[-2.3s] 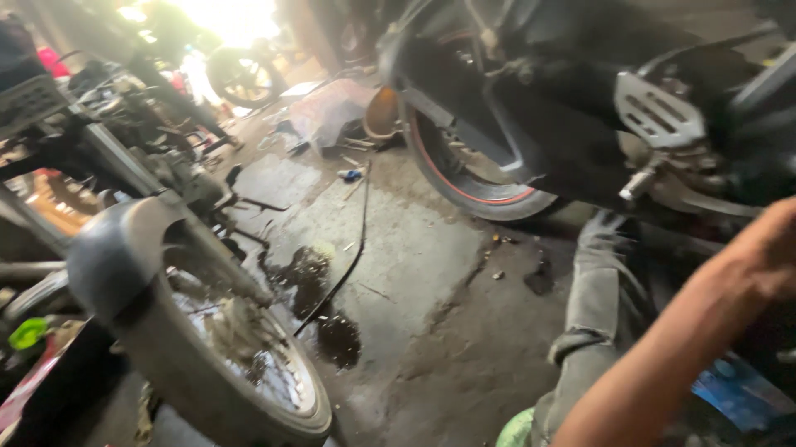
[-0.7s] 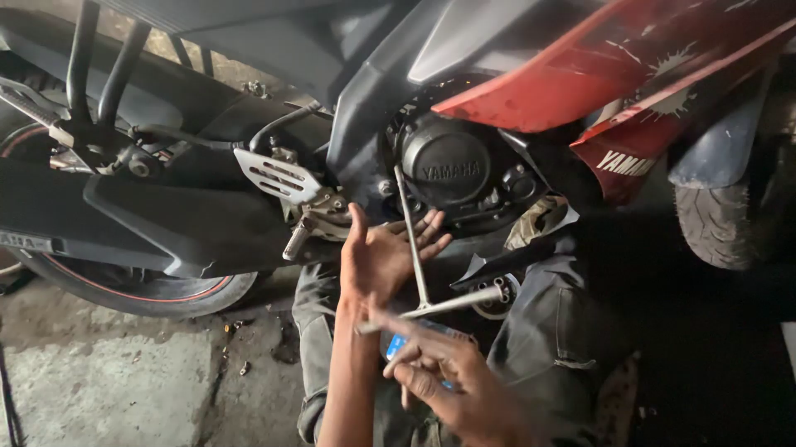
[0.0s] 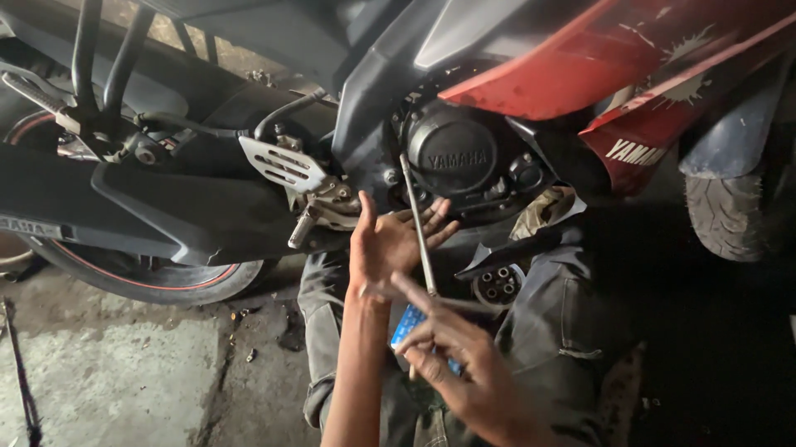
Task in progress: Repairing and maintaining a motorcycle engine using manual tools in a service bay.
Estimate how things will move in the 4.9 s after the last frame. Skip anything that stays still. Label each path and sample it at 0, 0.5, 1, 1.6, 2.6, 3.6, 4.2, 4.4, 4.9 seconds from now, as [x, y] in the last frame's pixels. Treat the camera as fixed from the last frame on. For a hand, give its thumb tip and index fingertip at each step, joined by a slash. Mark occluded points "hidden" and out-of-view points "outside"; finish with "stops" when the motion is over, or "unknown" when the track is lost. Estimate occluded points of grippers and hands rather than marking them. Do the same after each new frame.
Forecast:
metal T-handle socket wrench: [424, 253] [418, 249] [421, 250] [420, 252] [408, 247] [410, 243] [414, 246] [423, 244] [417, 250]
left hand: [356, 193]/[434, 196] [349, 191]/[428, 197] [352, 192]/[428, 201] [350, 194]/[428, 200] [339, 192]/[423, 195] [337, 192]/[422, 196] [345, 193]/[426, 195] stops
right hand: [413, 354]/[401, 346] [446, 338]/[435, 338] [426, 357]/[426, 359] [388, 380]/[387, 350] [401, 370]/[397, 339] [416, 350]/[421, 333] [417, 348]/[418, 346] [418, 348]/[425, 331] [408, 346]/[414, 339]

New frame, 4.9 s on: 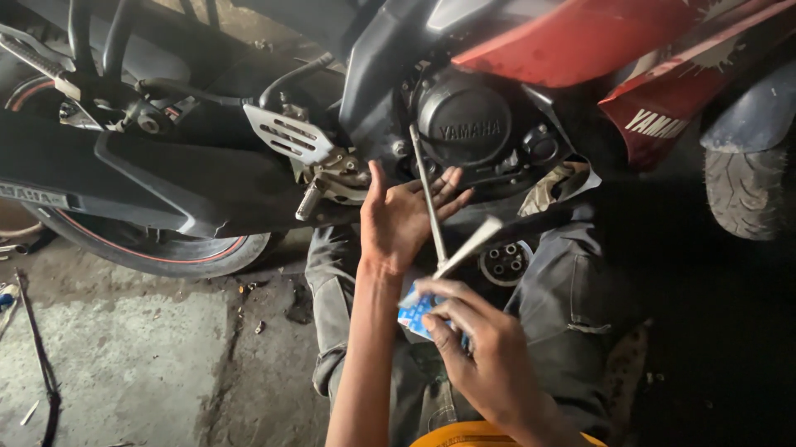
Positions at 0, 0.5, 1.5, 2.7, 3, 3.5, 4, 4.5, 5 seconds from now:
metal T-handle socket wrench: [434, 223] [435, 214] [431, 211] [438, 207] [437, 208] [434, 216] [424, 213] [418, 203] [423, 217]
left hand: [363, 163]/[447, 170] [367, 160]/[451, 167] [364, 157]/[448, 167] [367, 155]/[456, 164] [359, 155]/[450, 162] [361, 156]/[449, 164] [352, 157]/[443, 165] [343, 156]/[438, 160] [354, 159]/[440, 164]
right hand: [424, 320]/[429, 313] [428, 317]/[436, 312] [426, 316]/[430, 306] [429, 305]/[432, 289] [425, 305]/[427, 293] [405, 316]/[414, 304] [414, 312]/[420, 291] [412, 310]/[428, 305] [401, 315]/[414, 304]

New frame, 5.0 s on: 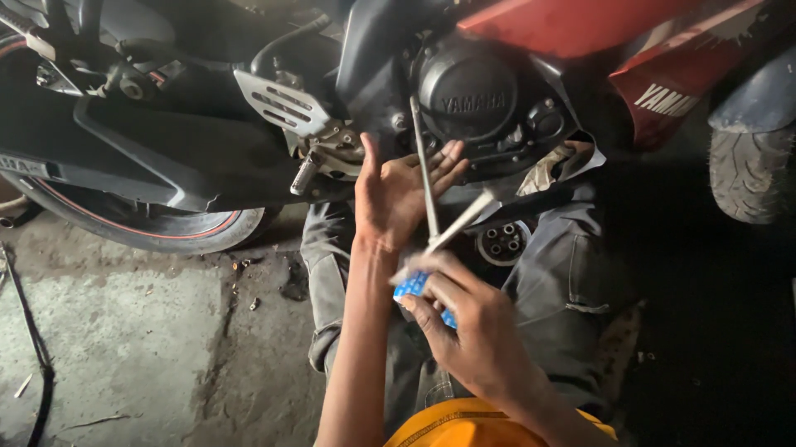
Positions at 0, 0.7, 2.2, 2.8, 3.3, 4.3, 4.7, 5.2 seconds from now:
metal T-handle socket wrench: [428, 199] [447, 188] [442, 194] [427, 190] [435, 190] [445, 199] [435, 184] [431, 200]
left hand: [354, 136]/[444, 144] [353, 131]/[447, 144] [367, 135]/[453, 142] [355, 133]/[443, 141] [357, 133]/[445, 139] [369, 133]/[450, 140] [366, 130]/[444, 128] [390, 133]/[429, 138]
right hand: [404, 300]/[418, 289] [432, 288]/[447, 275] [411, 298]/[418, 287] [429, 280]/[442, 254] [442, 280]/[445, 266] [446, 294]/[440, 281] [467, 292]/[468, 273] [433, 268]/[438, 208]

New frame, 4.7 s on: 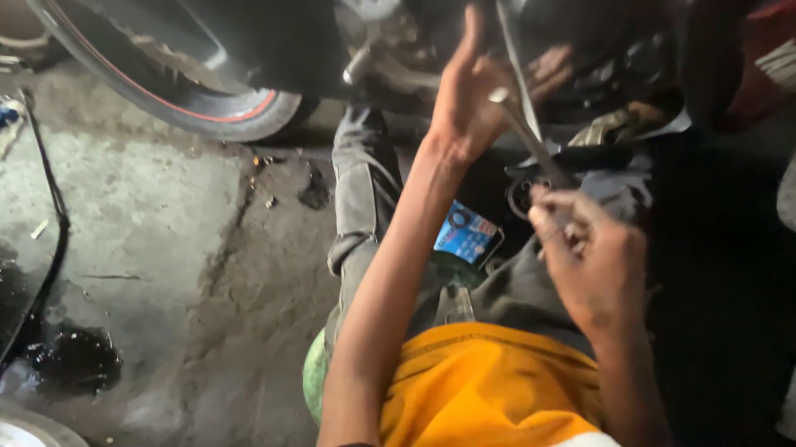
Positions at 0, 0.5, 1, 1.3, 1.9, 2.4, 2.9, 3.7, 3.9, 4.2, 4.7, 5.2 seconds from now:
metal T-handle socket wrench: [524, 97] [523, 109] [526, 87] [531, 99] [520, 95] [525, 83] [543, 86] [531, 109] [525, 115] [522, 110] [522, 101] [522, 109]
left hand: [460, 19]/[538, 42] [484, 31]/[526, 45] [470, 15]/[541, 26] [464, 12]/[538, 26] [459, 12]/[532, 35] [465, 18]/[537, 35] [465, 9]/[550, 33] [462, 26]/[535, 52] [471, 34]/[544, 52] [463, 26]/[541, 52] [469, 38]/[543, 66] [461, 40]/[536, 70]
right hand: [536, 214]/[539, 197] [530, 167]/[547, 106] [498, 223]/[506, 174] [553, 198]/[566, 157] [475, 232]/[482, 168] [500, 191]/[524, 116] [529, 185]/[541, 154] [563, 196]/[567, 171] [566, 151]/[565, 134] [496, 212]/[497, 197] [507, 219]/[509, 210] [519, 234]/[512, 209]

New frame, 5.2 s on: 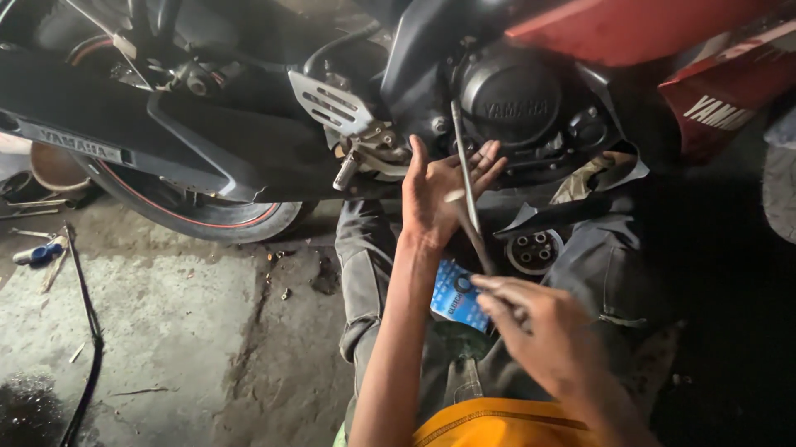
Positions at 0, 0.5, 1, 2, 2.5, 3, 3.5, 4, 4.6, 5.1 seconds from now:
metal T-handle socket wrench: [468, 189] [476, 201] [453, 191] [466, 192] [474, 193] [490, 188] [446, 188] [452, 192] [470, 176] [459, 181]
left hand: [406, 140]/[481, 148] [409, 140]/[484, 148] [395, 137]/[476, 144] [397, 135]/[478, 141] [405, 139]/[479, 135] [415, 139]/[485, 140] [379, 142]/[467, 133] [390, 147]/[471, 136] [390, 147]/[469, 132] [391, 152]/[464, 130]
right hand: [481, 304]/[473, 279] [431, 310]/[436, 292] [496, 272]/[486, 260] [511, 233]/[499, 187] [452, 283]/[436, 225] [523, 239]/[507, 183] [515, 221]/[496, 174] [436, 290]/[416, 248] [545, 205]/[530, 154] [451, 289]/[434, 238]

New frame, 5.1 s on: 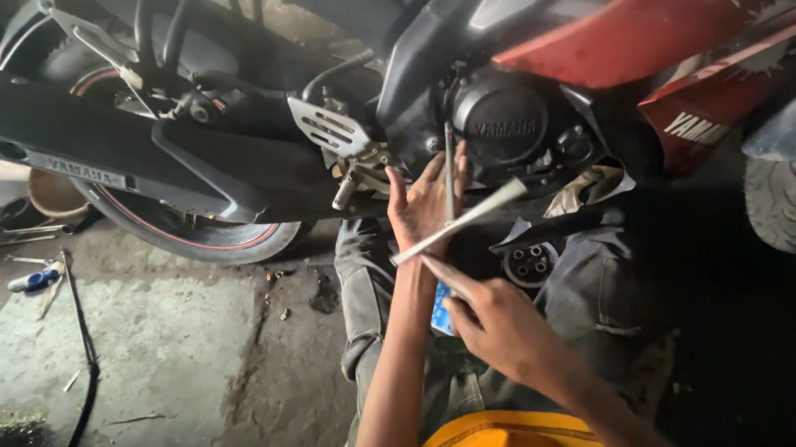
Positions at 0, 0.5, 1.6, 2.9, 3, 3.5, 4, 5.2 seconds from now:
metal T-handle socket wrench: [449, 196] [470, 172] [459, 198] [450, 205] [456, 188] [449, 204] [467, 214] [446, 215]
left hand: [382, 170]/[452, 147] [397, 168]/[451, 150] [405, 161]/[476, 150] [389, 170]/[464, 151] stops
right hand: [446, 303]/[426, 253] [487, 231]/[469, 180] [495, 207]/[470, 180] [410, 289]/[408, 214] [433, 270]/[442, 193] [485, 317]/[480, 282] [491, 262]/[493, 188] [505, 283]/[505, 226]

